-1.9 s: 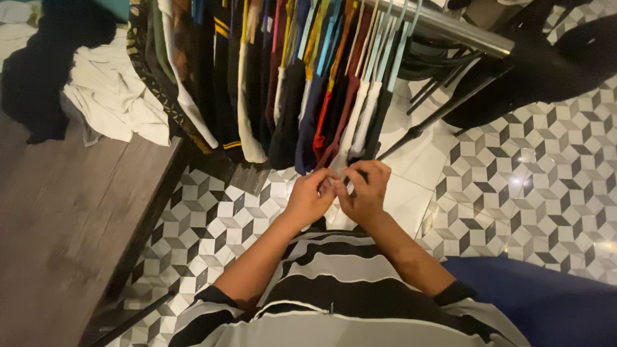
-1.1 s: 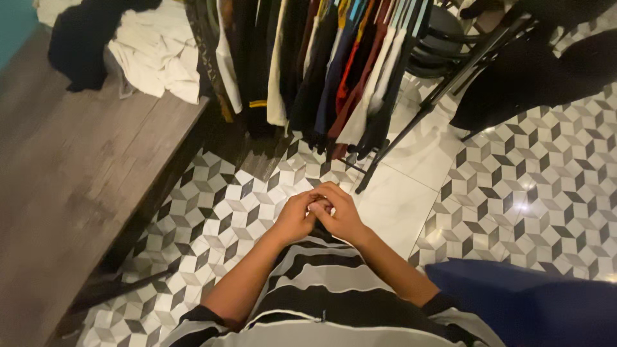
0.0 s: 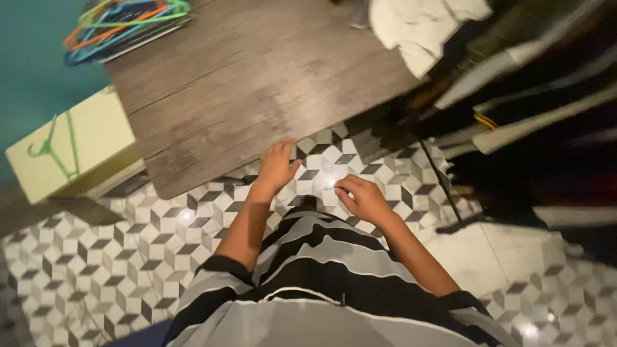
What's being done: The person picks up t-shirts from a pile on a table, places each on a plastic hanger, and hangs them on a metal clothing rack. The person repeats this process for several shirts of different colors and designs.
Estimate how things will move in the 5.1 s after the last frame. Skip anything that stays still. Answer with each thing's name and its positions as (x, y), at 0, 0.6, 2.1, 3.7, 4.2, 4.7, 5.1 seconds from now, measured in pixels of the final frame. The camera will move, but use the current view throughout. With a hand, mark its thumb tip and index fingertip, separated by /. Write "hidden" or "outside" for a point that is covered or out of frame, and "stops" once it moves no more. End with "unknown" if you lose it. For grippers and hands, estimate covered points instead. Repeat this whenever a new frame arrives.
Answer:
white and yellow printed jersey: hidden hidden outside outside outside (279, 34) (268, 79)
off-white garment: (419, 29) (419, 29) outside (382, 60) (382, 60) outside outside
gray garment: (367, 6) (367, 6) (367, 6) (367, 6) outside outside outside
black garment: outside outside outside outside outside outside (268, 17)
left hand: (301, 164)/(294, 142) (283, 141)/(271, 117) (304, 87)/(292, 94) (313, 17)/(315, 24) outside (280, 83)/(260, 70) (283, 123)/(276, 130)
right hand: (338, 192)/(337, 187) (314, 166)/(314, 160) outside outside outside outside (292, 13)/outside

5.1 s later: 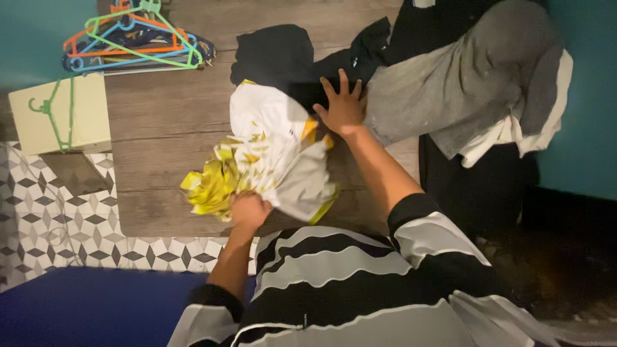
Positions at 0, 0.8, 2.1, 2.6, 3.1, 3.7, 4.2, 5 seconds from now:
white and yellow printed jersey: (265, 159) (266, 157) (268, 177) (252, 256) (258, 330) (230, 306) (266, 307) (275, 311)
black garment: (304, 63) (415, 63) stops
left hand: (266, 202)/(257, 204) (288, 188)/(272, 174) (303, 229)/(308, 222) (183, 220)/(186, 208) (233, 315)/(225, 311) (180, 310)/(177, 298) (227, 298)/(236, 286) (180, 289)/(182, 285)
right hand: (315, 106)/(322, 76) (595, 56)/outside (331, 214)/(340, 184) (322, 258)/(320, 254) outside/(253, 324) (298, 338)/(294, 330) outside outside

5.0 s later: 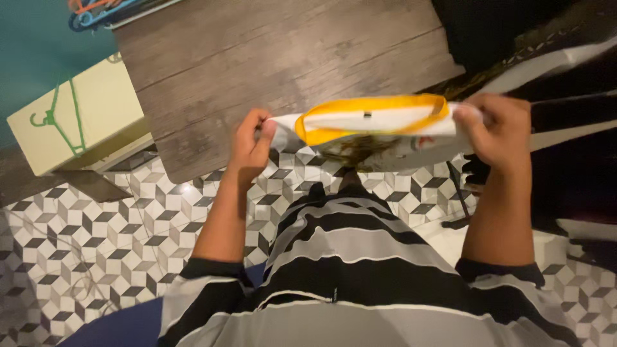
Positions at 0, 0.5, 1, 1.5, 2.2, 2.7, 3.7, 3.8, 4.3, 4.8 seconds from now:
white and yellow printed jersey: (366, 135) (351, 137) (325, 137) (321, 138) (328, 117) (309, 63) (304, 70) stops
left hand: (272, 123)/(270, 124) (267, 143)/(262, 148) (239, 135)/(233, 133) (217, 132)/(217, 128) (176, 146)/(169, 140) (163, 37)/(161, 33) (189, 57)/(187, 51) (194, 71)/(186, 60) (199, 75)/(194, 70) (193, 71)/(176, 57)
right hand: (460, 117)/(465, 113) (451, 103)/(451, 98) (434, 96)/(434, 96) (421, 107)/(421, 94) (476, 52)/(485, 48) outside outside outside outside outside

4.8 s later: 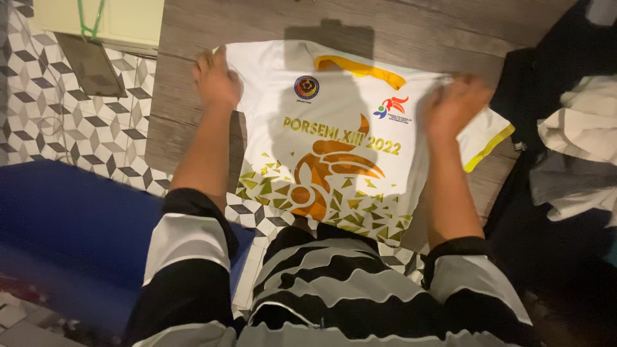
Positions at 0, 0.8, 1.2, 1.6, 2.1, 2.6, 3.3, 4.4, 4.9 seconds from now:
left hand: (229, 73)/(221, 46) (228, 50)/(222, 50) (278, 71)/(278, 63) (318, 67)/(318, 36) (232, 81)/(224, 50) (224, 74)/(219, 47) (221, 71)/(216, 46) (225, 75)/(222, 48) (225, 74)/(223, 48)
right hand: (438, 89)/(449, 80) (385, 87)/(395, 65) (384, 85)/(393, 62) (385, 85)/(394, 63) (388, 84)/(396, 64) outside outside outside outside

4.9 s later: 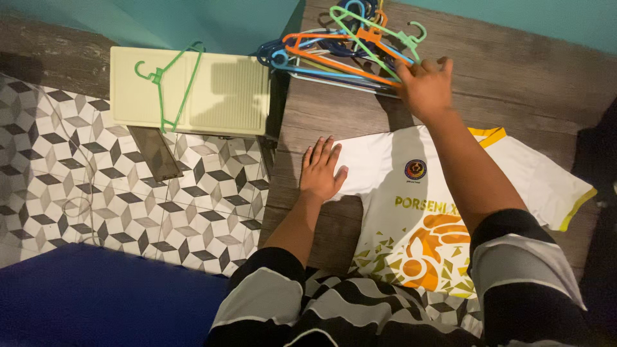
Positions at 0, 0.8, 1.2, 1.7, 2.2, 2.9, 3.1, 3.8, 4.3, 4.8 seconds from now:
orange plastic hanger: (352, 53) (397, 36) (377, 43) (308, 180) (301, 178) (307, 197) (305, 202) (353, 189) (458, 193) (481, 177)
light green plastic hanger: (378, 40) (413, 26) (414, 41) (336, 172) (351, 171) (360, 45) (354, 47) (355, 63) stops
left hand: (344, 167)/(338, 144) (345, 168)/(338, 145) (348, 173)/(338, 146) (327, 204)/(318, 150) (300, 176)/(300, 173) (310, 180)/(311, 175) (307, 184)/(310, 180) (386, 187)/(390, 176) (365, 175)/(362, 153) (421, 134)/(427, 125)
right hand: (396, 87)/(398, 62) (440, 79)/(436, 66) (427, 116)/(436, 110) (376, 216)/(374, 204) (382, 208)/(373, 196) (369, 86)/(366, 81) (359, 78)/(353, 71) (384, 261)/(394, 197) (464, 228)/(514, 203) (496, 205)/(550, 170)

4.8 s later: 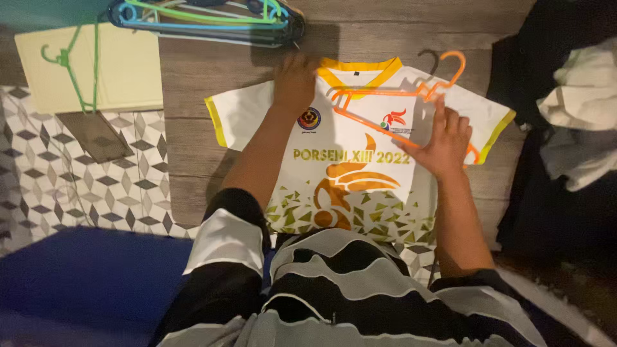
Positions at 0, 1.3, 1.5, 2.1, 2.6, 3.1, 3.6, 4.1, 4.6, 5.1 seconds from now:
white and yellow printed jersey: (352, 154) (351, 158) (352, 164) (357, 166) (359, 174) (342, 218) (313, 285) (275, 327) (307, 344) outside
orange plastic hanger: (410, 116) (377, 63) (371, 66) (369, 86) (354, 110) (334, 175) (298, 285) outside outside outside
left hand: (312, 78)/(317, 66) (327, 65)/(321, 67) (354, 70)/(345, 70) (362, 86)/(360, 82) (336, 113)/(333, 103) (305, 182)/(307, 174) (283, 285)/(281, 271) outside (242, 330)/(235, 313) outside
right hand: (398, 145)/(441, 98) (401, 75)/(382, 52) (390, 87)/(377, 69) (387, 113)/(381, 90) (432, 109)/(419, 112) (436, 166)/(435, 164) (403, 267)/(408, 270) (336, 339)/(339, 344) outside outside

